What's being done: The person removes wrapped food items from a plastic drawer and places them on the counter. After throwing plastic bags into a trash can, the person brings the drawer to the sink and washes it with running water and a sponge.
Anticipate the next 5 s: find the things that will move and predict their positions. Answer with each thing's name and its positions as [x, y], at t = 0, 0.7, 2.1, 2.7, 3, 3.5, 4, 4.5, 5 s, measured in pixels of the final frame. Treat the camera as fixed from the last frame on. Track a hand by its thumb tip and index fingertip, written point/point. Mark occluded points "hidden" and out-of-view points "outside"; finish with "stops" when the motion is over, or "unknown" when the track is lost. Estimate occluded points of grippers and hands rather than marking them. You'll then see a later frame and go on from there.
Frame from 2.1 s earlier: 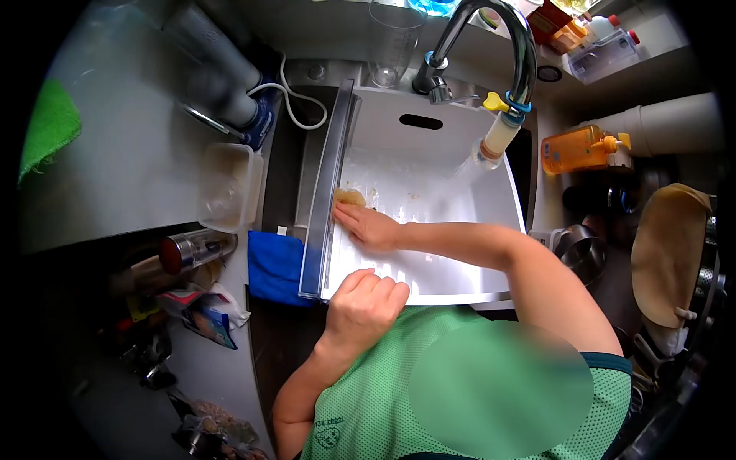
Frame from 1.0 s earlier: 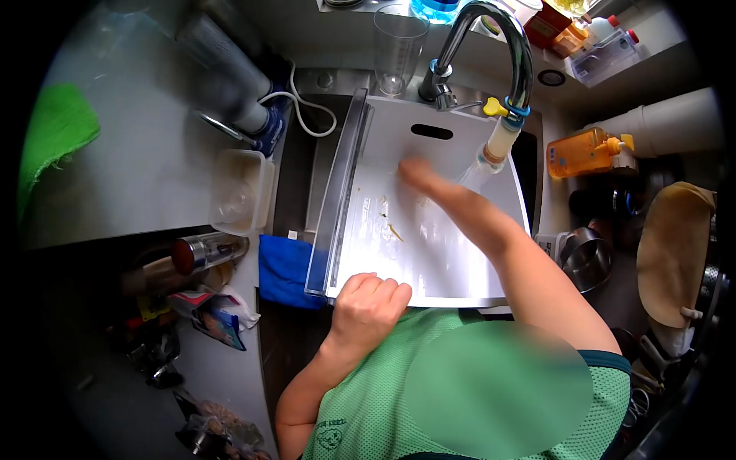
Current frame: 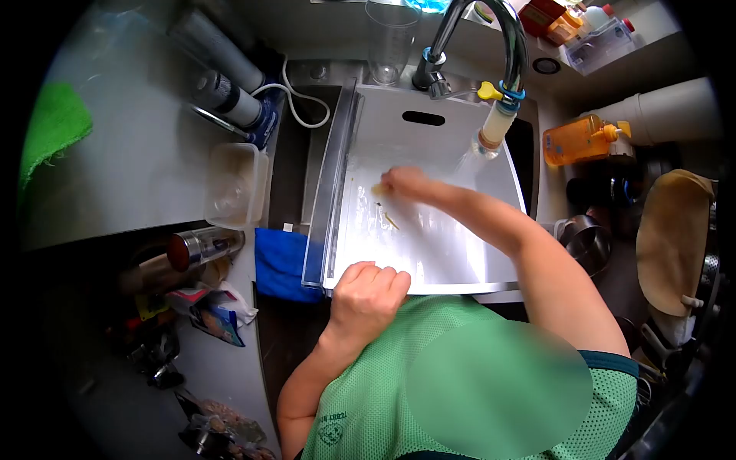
white plastic fridge drawer: [414, 192] [419, 188] [419, 195] [422, 201] [421, 200] [432, 209] [427, 218] [422, 239] [419, 206]
yellow sponge: [382, 187] [377, 155] [454, 178] [498, 236] [445, 165] [466, 146] hidden hidden hidden
left hand: [394, 283]/[392, 293] [395, 282]/[392, 291] [412, 285]/[393, 289] [407, 289]/[395, 290] [407, 289]/[397, 289] [410, 288]/[399, 287] [422, 291]/[405, 291] [467, 208]/[431, 188] [456, 132]/[427, 111]
right hand: [385, 196]/[386, 195] [372, 182]/[360, 167] [463, 198]/[455, 193] [501, 233]/[497, 229] [444, 166]/[441, 165] [460, 149]/[464, 143] [493, 192]/[486, 182] [474, 198]/[467, 180] [467, 193]/[460, 180]

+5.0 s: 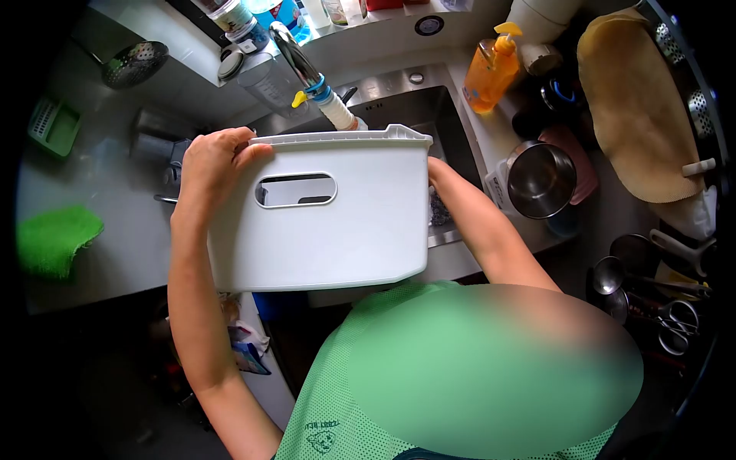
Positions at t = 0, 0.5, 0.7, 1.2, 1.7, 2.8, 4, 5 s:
white plastic fridge drawer: [320, 207] [320, 202] [324, 213] [342, 224] [339, 218] [298, 208] stops
yellow sponge: hidden hidden hidden hidden hidden [301, 142] [324, 184] [311, 195]
left hand: [267, 147]/[250, 144] [269, 136]/[252, 133] [269, 150]/[251, 143] [300, 256]/[274, 249] [327, 291]/[305, 286] [333, 284]/[303, 290] stops
right hand: [391, 178]/[386, 170] [391, 175]/[388, 170] [395, 171]/[391, 169] [421, 167]/[424, 163] [425, 163]/[431, 153] [313, 145]/[311, 137] [332, 193]/[328, 191] [318, 205]/[312, 205]

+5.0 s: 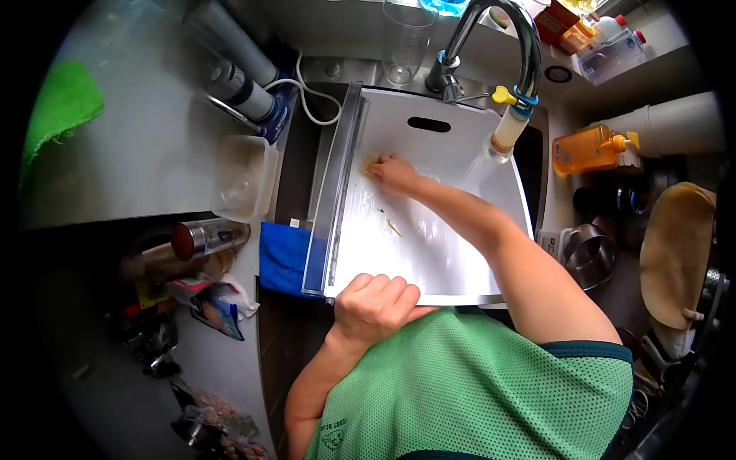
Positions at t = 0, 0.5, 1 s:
yellow sponge: [371, 168] [362, 180] [393, 192]
right hand: [375, 182]/[366, 178] [375, 187]/[364, 185] [394, 210]/[394, 205]

